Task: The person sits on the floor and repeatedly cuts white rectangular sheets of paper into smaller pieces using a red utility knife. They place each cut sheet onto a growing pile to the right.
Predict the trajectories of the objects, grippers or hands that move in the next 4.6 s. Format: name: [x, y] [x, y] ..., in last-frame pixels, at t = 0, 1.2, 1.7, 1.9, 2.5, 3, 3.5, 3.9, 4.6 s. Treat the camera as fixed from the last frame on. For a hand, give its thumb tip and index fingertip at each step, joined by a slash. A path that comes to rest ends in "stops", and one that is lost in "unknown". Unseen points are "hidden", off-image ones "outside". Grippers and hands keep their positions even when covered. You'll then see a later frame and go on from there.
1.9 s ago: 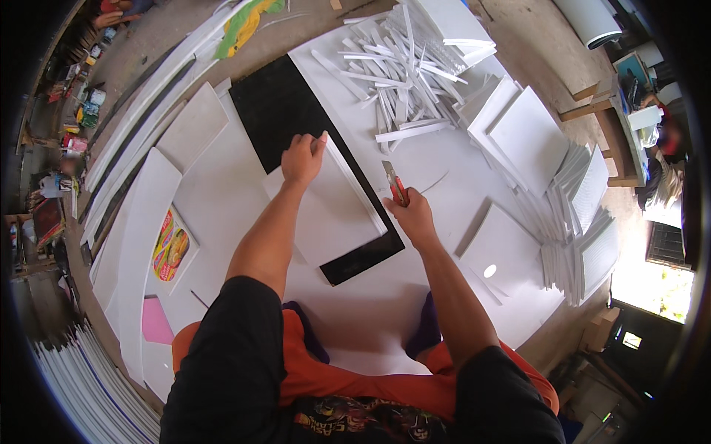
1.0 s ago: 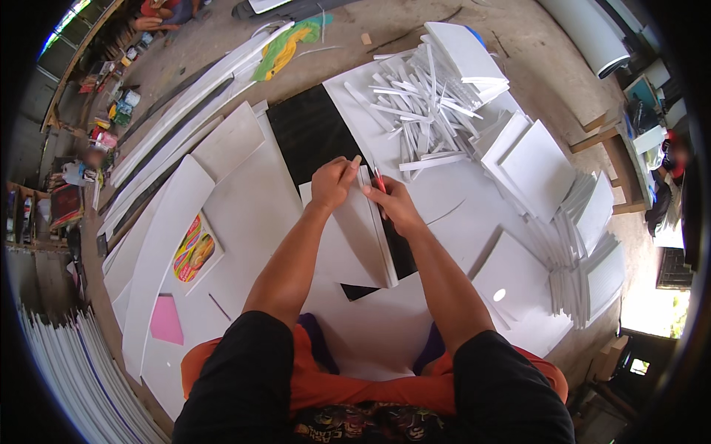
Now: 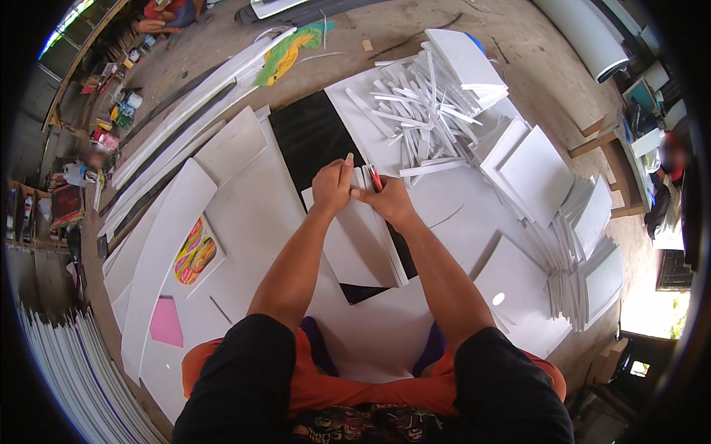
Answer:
red utility knife: [375, 179] [379, 180] [379, 193] [398, 183] [409, 180] [435, 149] [438, 108] [387, 158] [498, 233]
white rectangular sheet: [353, 236] [360, 234] [354, 230] [352, 230] [345, 232] [362, 216] [383, 211] [387, 205] [496, 267]
thin white strip: [386, 233] [383, 223] [370, 202] [385, 184] [400, 166] [434, 122] [434, 83] [437, 102] hidden
left hand: [348, 156]/[347, 174] [317, 158]/[328, 176] [315, 156]/[321, 177] [308, 158]/[315, 177] [290, 175]/[296, 185] [304, 179]/[311, 198] [312, 195]/[327, 205] [316, 183]/[327, 190] [459, 242]/[453, 236]
right hand: [355, 192]/[373, 197] [358, 188]/[362, 193] [364, 199]/[373, 207] [377, 187]/[381, 197] [396, 180]/[400, 189] [437, 156]/[441, 154] [443, 113]/[448, 115] [387, 172]/[398, 164] [493, 244]/[499, 240]

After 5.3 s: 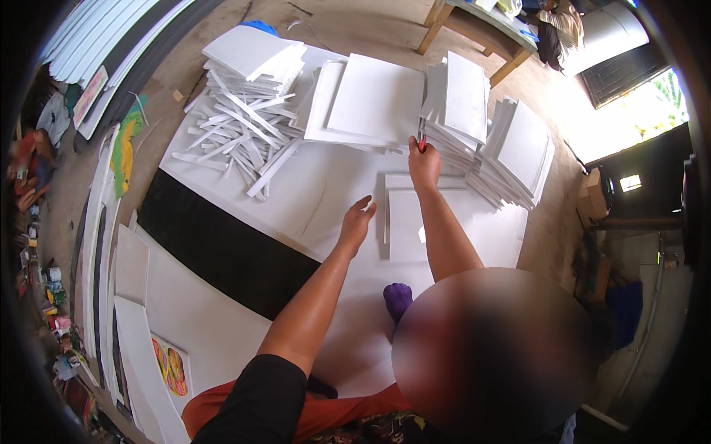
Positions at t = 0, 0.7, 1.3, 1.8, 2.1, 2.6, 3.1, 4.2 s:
red utility knife: [421, 139] [366, 114] [267, 207] [267, 229] [257, 224] [244, 222] [240, 224] hidden
white rectangular sheet: [377, 98] [282, 120] [236, 243] [247, 263] [248, 265] stops
left hand: [375, 204]/[368, 197] [258, 158]/[218, 135] [190, 243]/[199, 256] [227, 241]/[209, 236] [236, 233]/[221, 221] stops
right hand: [411, 139]/[416, 153] [343, 112]/[345, 125] [257, 223]/[271, 213] [265, 241]/[273, 229] [264, 232]/[261, 219] [248, 230]/[235, 213] [246, 232]/[234, 215] [247, 237]/[242, 224]

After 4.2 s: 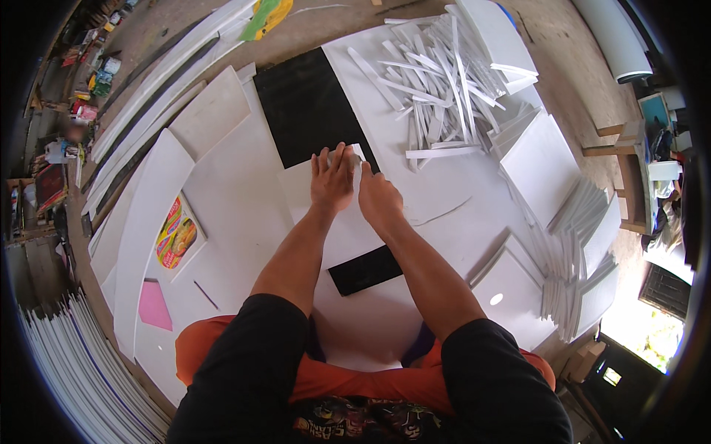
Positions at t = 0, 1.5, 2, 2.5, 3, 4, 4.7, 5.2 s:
red utility knife: hidden hidden hidden [432, 233] [400, 185] [522, 170] [449, 143] [539, 230]
white rectangular sheet: [339, 211] [340, 210] [341, 213] [346, 223] [364, 258] [340, 218] [403, 193] [499, 248]
thin white strip: hidden [375, 190] [375, 190] [375, 190] [392, 234] [470, 152] [457, 84] hidden
left hand: [351, 168]/[348, 147] [348, 165]/[346, 144] [346, 163]/[346, 142] [361, 158]/[346, 138] [383, 167]/[373, 169] [292, 138]/[294, 149] [314, 142]/[325, 154] [435, 201]/[428, 178]
right hand: [369, 185]/[370, 167] [390, 248]/[392, 223] [397, 272]/[399, 245] [428, 249]/[436, 237] [380, 202]/[391, 200] [506, 157]/[505, 165] [433, 152]/[441, 157] [527, 228]/[526, 241]

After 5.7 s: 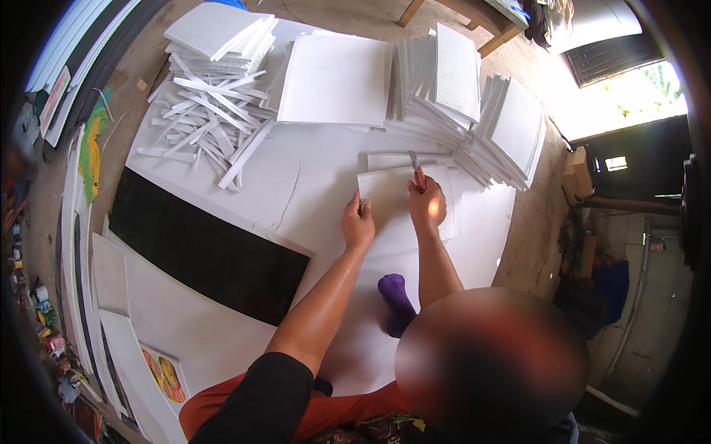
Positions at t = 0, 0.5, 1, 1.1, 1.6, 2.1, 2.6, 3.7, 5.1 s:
red utility knife: [419, 175] [385, 114] [358, 136] [352, 141] [287, 76] [207, 158] [254, 234] hidden hidden
white rectangular sheet: [336, 81] [335, 80] [319, 85] [313, 82] [244, 100] [171, 218] [219, 274] [230, 280] [232, 278]
left hand: [370, 202]/[357, 190] [293, 122]/[279, 122] [282, 110]/[266, 115] [274, 111]/[257, 112] [265, 174]/[257, 166] [168, 223]/[156, 225] [212, 245]/[190, 241] [220, 242]/[202, 227] [219, 240]/[202, 226]
right hand: [411, 181]/[422, 179] [374, 122]/[384, 118] [343, 139]/[359, 137] [338, 145]/[355, 144] [251, 96]/[266, 110] [196, 192]/[200, 187] [249, 252]/[257, 243] [231, 233]/[214, 215] [234, 242]/[226, 229]

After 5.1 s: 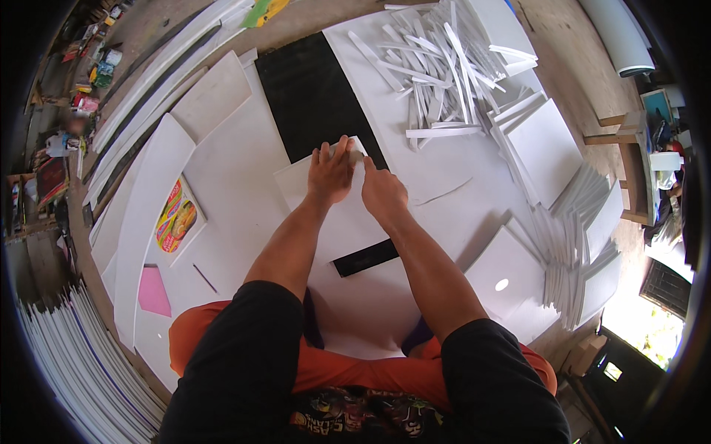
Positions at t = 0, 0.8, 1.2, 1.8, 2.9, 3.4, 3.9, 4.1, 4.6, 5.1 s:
red utility knife: hidden hidden hidden hidden [387, 187] [376, 185] [379, 203] [378, 205] [394, 167] [415, 160]
white rectangular sheet: [338, 204] [335, 207] [337, 206] [341, 207] [352, 250] [356, 275] [356, 276] [357, 276] [366, 247] [360, 232]
thin white strip: hidden [379, 186] [379, 186] [379, 186] [397, 254] [403, 275] [402, 278] [403, 280] [413, 272] [412, 239]
left hand: [351, 164]/[347, 140] [349, 161]/[347, 138] [349, 161]/[347, 138] [349, 160]/[346, 137] [351, 189]/[338, 187] [352, 188]/[341, 195] [356, 205]/[345, 210] [355, 198]/[345, 207] [355, 145]/[352, 170] [330, 122]/[331, 150]
right hand: [373, 181]/[372, 164] [388, 212]/[384, 188] [397, 231]/[393, 207] [406, 262]/[406, 236] [380, 193]/[386, 203] [371, 195]/[377, 200] [375, 220]/[382, 224] [368, 223]/[378, 219] [372, 176]/[379, 180] [392, 155]/[389, 165]

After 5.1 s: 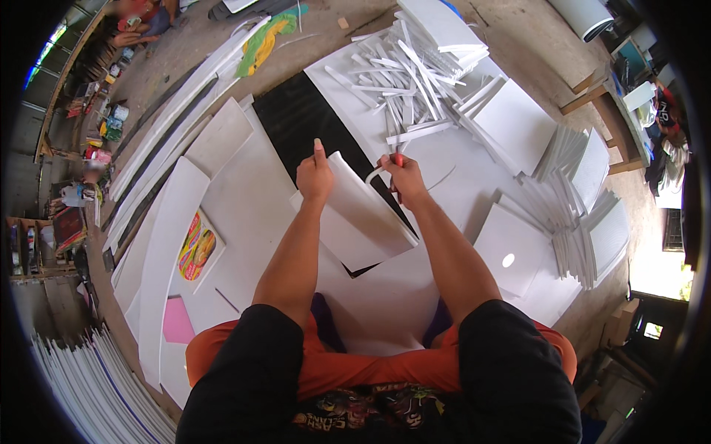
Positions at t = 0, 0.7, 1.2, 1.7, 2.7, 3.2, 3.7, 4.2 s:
red utility knife: [398, 160] [405, 150] [485, 141] [432, 117] [509, 194] [531, 195] [534, 169] [527, 118]
white rectangular sheet: [355, 220] [349, 209] [342, 209] [377, 190] [493, 233] [520, 246] stops
white rectangular sheet: [515, 125] [515, 125] [515, 125] [515, 125] [515, 125] [515, 125] [512, 120] [456, 64]
thin white strip: [383, 194] [394, 174] [479, 133] [424, 85] hidden hidden hidden hidden
left hand: [321, 140]/[327, 166] [299, 144]/[310, 164] [280, 156]/[289, 173] [309, 147]/[322, 168] [453, 222]/[446, 207] [480, 242]/[471, 218] [450, 189]/[445, 184] [414, 120]/[364, 78]
right hand: [377, 158]/[377, 169] [390, 150]/[393, 161] [474, 129]/[470, 134] [435, 96]/[432, 97] [509, 207]/[510, 205] [526, 194]/[526, 201] [529, 162]/[525, 169] [513, 111]/[506, 103]

